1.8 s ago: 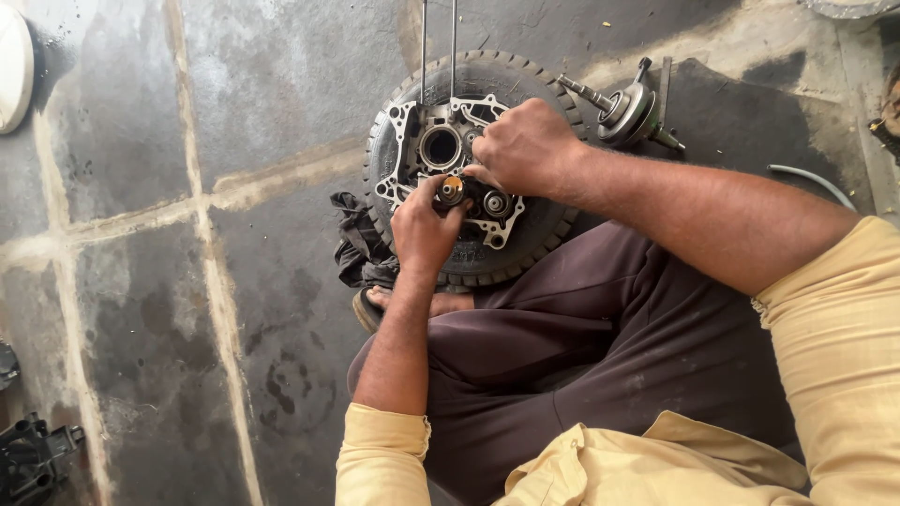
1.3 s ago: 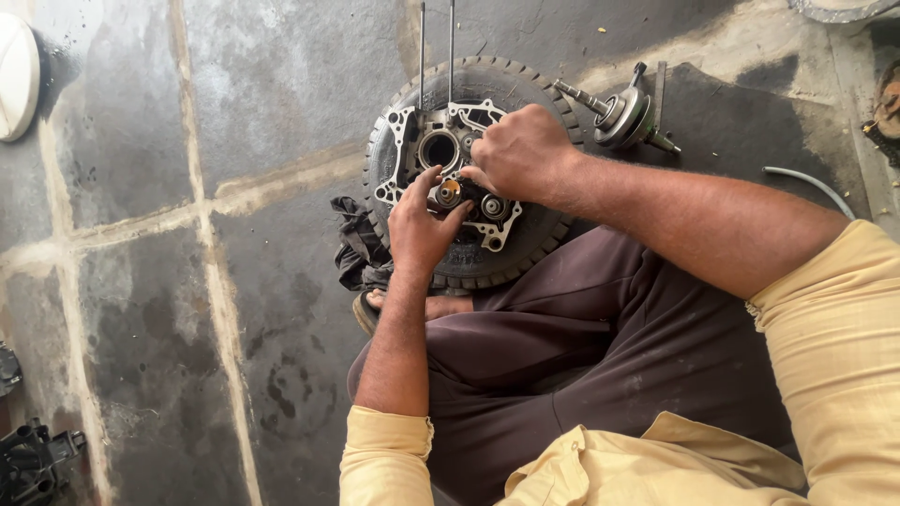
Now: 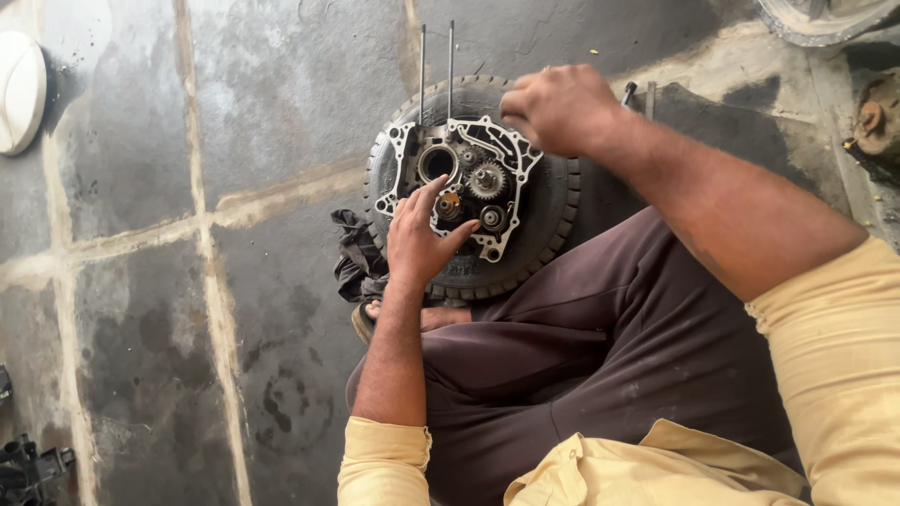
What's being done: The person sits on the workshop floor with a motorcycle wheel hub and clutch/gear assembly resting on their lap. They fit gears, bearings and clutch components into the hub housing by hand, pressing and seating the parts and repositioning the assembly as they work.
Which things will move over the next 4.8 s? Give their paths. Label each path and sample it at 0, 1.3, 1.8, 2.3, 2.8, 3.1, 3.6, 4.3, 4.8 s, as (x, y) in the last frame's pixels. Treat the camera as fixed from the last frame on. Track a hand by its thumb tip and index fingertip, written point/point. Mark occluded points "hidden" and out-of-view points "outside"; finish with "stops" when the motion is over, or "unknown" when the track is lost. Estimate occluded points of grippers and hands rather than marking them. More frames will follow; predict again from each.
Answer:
left hand: (476, 225)/(442, 175) (530, 262)/(510, 220) (493, 237)/(473, 243) (500, 235)/(479, 247) (502, 239)/(479, 251) stops
right hand: (505, 122)/(512, 115) (488, 192)/(509, 166) (480, 189)/(503, 163) (479, 183)/(498, 158) (478, 191)/(509, 168) (483, 185)/(499, 159) (479, 182)/(506, 163) (480, 186)/(516, 175) (499, 185)/(522, 179)

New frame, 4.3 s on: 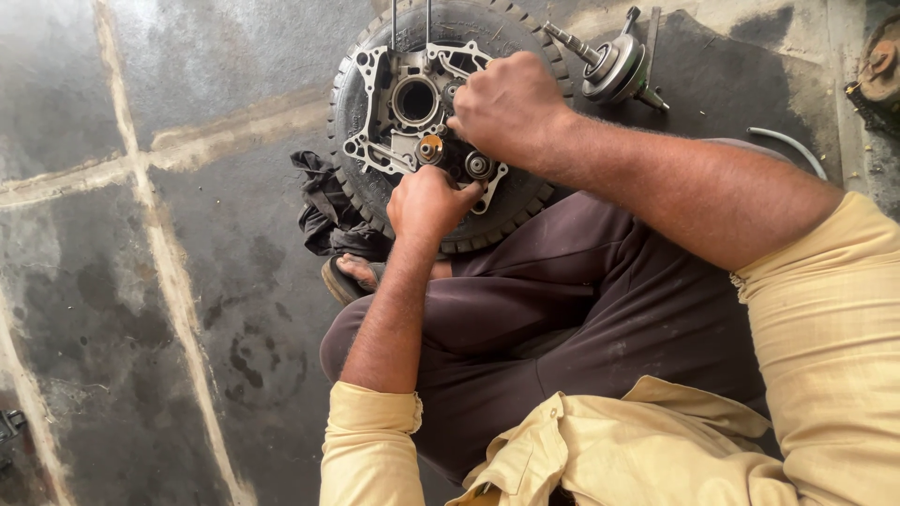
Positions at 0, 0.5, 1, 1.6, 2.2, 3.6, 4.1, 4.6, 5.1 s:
right hand: (453, 124)/(495, 111) (475, 123)/(501, 115) (460, 131)/(487, 102) (452, 127)/(496, 109) (461, 131)/(486, 92) (457, 132)/(488, 108) (461, 141)/(481, 103) (468, 121)/(483, 103) (460, 126)/(488, 103)

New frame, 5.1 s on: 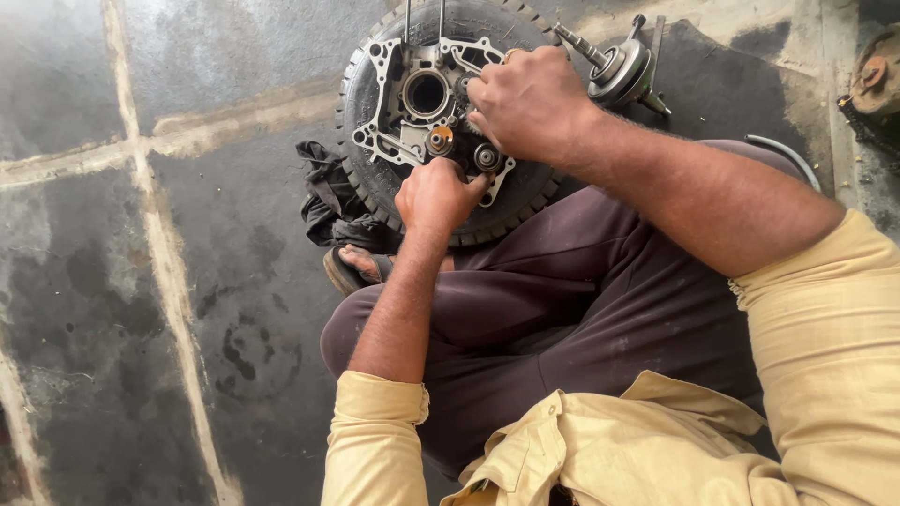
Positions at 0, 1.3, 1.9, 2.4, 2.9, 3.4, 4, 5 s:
silver toothed gear: (477, 122) (481, 122) (482, 121) (480, 117) (498, 94) (471, 76) (463, 85) (472, 71)
black cloth rag: (332, 198) (332, 198) (332, 198) (332, 198) (332, 198) (312, 161) (319, 172) (290, 204)
left hand: (489, 178)/(461, 186) (491, 181)/(463, 186) (493, 180)/(463, 187) (493, 178)/(465, 183) (443, 143)/(422, 156) (372, 162)/(359, 153) (374, 151)/(356, 146) (343, 132)/(363, 154)
right hand: (469, 118)/(498, 96) (472, 123)/(499, 97) (470, 121)/(500, 96) (466, 117)/(519, 99) (495, 103)/(501, 66) (469, 89)/(489, 43) (454, 86)/(487, 53) (460, 76)/(488, 38)

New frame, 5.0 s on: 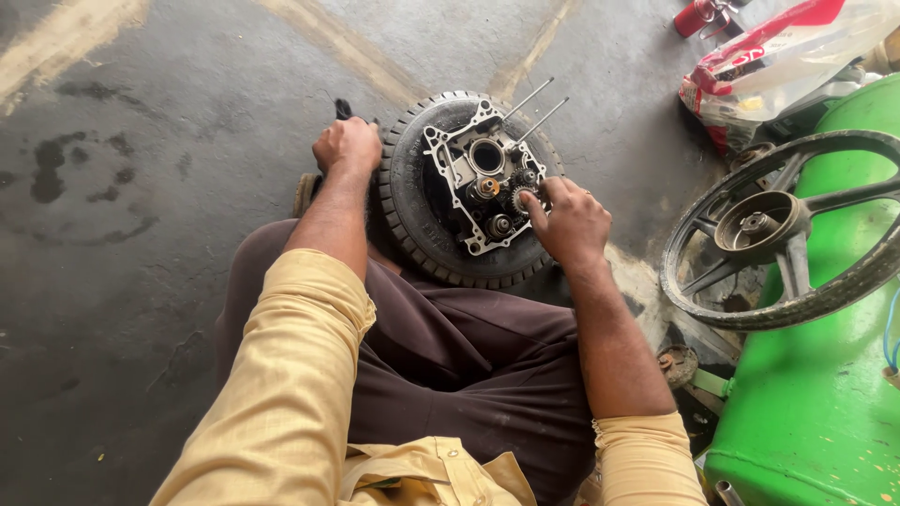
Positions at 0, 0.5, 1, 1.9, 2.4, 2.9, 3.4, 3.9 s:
silver toothed gear: (525, 198) (522, 202) (523, 205) hidden hidden hidden (542, 186) (544, 185)
black cloth rag: (345, 124) (339, 134) (347, 137) (317, 152) stops
left hand: (369, 126)/(357, 151) (375, 135)/(362, 156) (368, 155)/(362, 153) (239, 158)/(243, 176) (226, 361)/(237, 338) (245, 377)/(249, 354) (265, 408)/(256, 387) (255, 419)/(248, 393)
right hand: (522, 194)/(545, 195) (514, 214)/(526, 192) (529, 204)/(525, 199) unknown

